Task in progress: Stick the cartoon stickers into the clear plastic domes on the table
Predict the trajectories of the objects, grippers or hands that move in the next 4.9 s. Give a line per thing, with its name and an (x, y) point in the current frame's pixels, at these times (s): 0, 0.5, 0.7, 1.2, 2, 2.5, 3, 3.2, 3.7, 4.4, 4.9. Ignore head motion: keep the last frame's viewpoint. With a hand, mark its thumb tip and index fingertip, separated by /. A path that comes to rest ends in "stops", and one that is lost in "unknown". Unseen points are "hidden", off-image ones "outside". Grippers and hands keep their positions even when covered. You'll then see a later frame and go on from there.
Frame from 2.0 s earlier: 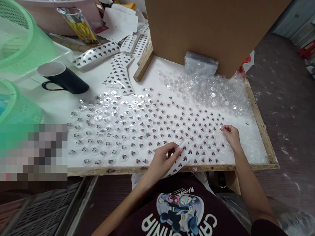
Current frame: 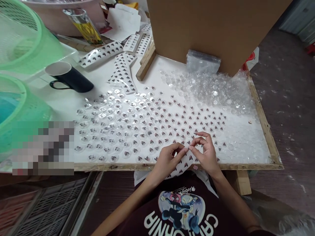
right hand: (190, 146)/(197, 135) (221, 130)/(227, 125) (219, 131)/(222, 125) (234, 122)/(236, 120) (233, 118)/(235, 116) (227, 133)/(229, 133) (212, 137)/(211, 137) (195, 147)/(195, 144) (194, 149)/(194, 149) (209, 134)/(217, 127) (230, 121)/(236, 117)

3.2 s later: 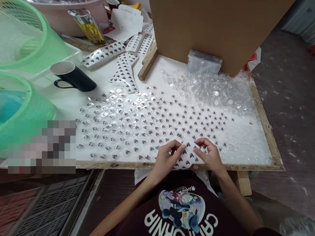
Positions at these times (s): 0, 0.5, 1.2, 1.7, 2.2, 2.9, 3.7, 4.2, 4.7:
left hand: (184, 146)/(181, 154) (185, 146)/(183, 153) (187, 148)/(185, 155) (186, 147)/(183, 154) (185, 147)/(182, 154) (186, 146)/(183, 154) (187, 147)/(186, 151) (188, 147)/(185, 154) (190, 149)/(188, 155)
right hand: (195, 147)/(195, 144) (194, 148)/(194, 149) (209, 133)/(217, 127) (231, 121)/(237, 117) (233, 121)/(236, 116) (227, 126)/(229, 126) (195, 148)/(196, 148) (201, 143)/(203, 138) (215, 136)/(223, 130)

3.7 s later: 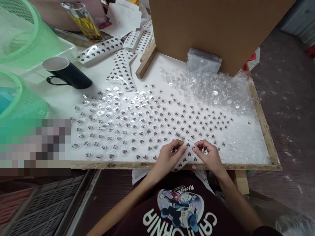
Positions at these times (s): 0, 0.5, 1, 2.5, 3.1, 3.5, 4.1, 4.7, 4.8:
left hand: (186, 147)/(185, 151) (188, 147)/(184, 154) (189, 149)/(187, 155) (189, 149)/(187, 155) (189, 148)/(187, 154) (189, 147)/(186, 155) (189, 147)/(187, 153) (191, 150)/(189, 156) (191, 150)/(189, 156)
right hand: (194, 148)/(195, 148) (201, 143)/(202, 138) (215, 136)/(223, 131) (237, 129)/(237, 130) (231, 131)/(233, 129) (206, 143)/(207, 141) (198, 150)/(197, 150) (196, 148)/(199, 138) (196, 148)/(200, 139)

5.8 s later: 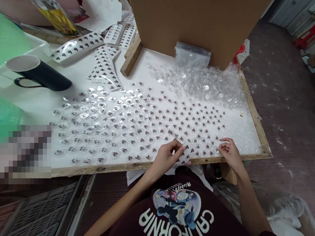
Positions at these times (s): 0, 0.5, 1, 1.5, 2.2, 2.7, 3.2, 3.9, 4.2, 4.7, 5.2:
right hand: (218, 147)/(222, 141) (217, 147)/(219, 140) (226, 142)/(226, 143) (221, 145)/(222, 144) (192, 151)/(194, 151) (195, 148)/(194, 149) (190, 143)/(195, 136) (226, 119)/(233, 115) (224, 120)/(228, 114) (231, 115)/(231, 116) (227, 117)/(229, 115)

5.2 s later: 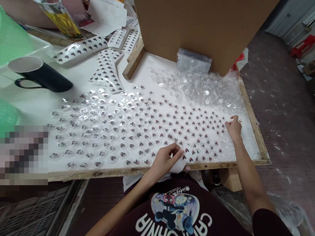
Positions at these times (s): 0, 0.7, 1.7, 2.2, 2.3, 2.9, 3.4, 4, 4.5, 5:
right hand: (227, 122)/(228, 120) (189, 148)/(189, 149) (216, 130)/(224, 123) (233, 121)/(238, 117) (232, 121)/(237, 117) (236, 122)/(240, 120) (214, 124)/(217, 118) (233, 124)/(235, 125) (228, 125)/(229, 127) (229, 124)/(228, 126)

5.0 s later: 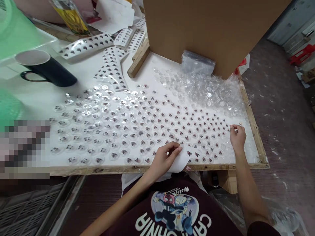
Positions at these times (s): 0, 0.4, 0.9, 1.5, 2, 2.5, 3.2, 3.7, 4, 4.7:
white cartoon sticker sheet: (179, 162) (180, 158) (182, 165) (183, 168) (183, 171) (183, 170) stops
left hand: (181, 148)/(181, 153) (179, 147)/(181, 150) (182, 149)/(180, 153) (185, 150)/(180, 157) (186, 154)/(182, 160) (186, 153)/(181, 159) stops
right hand: (230, 126)/(229, 128) (189, 154)/(191, 148) (190, 154)/(191, 151) (196, 150)/(196, 151) (204, 143)/(210, 136) (231, 133)/(237, 130) (230, 134)/(234, 128) (229, 135)/(228, 137) (224, 138)/(225, 138) (225, 138)/(225, 139)

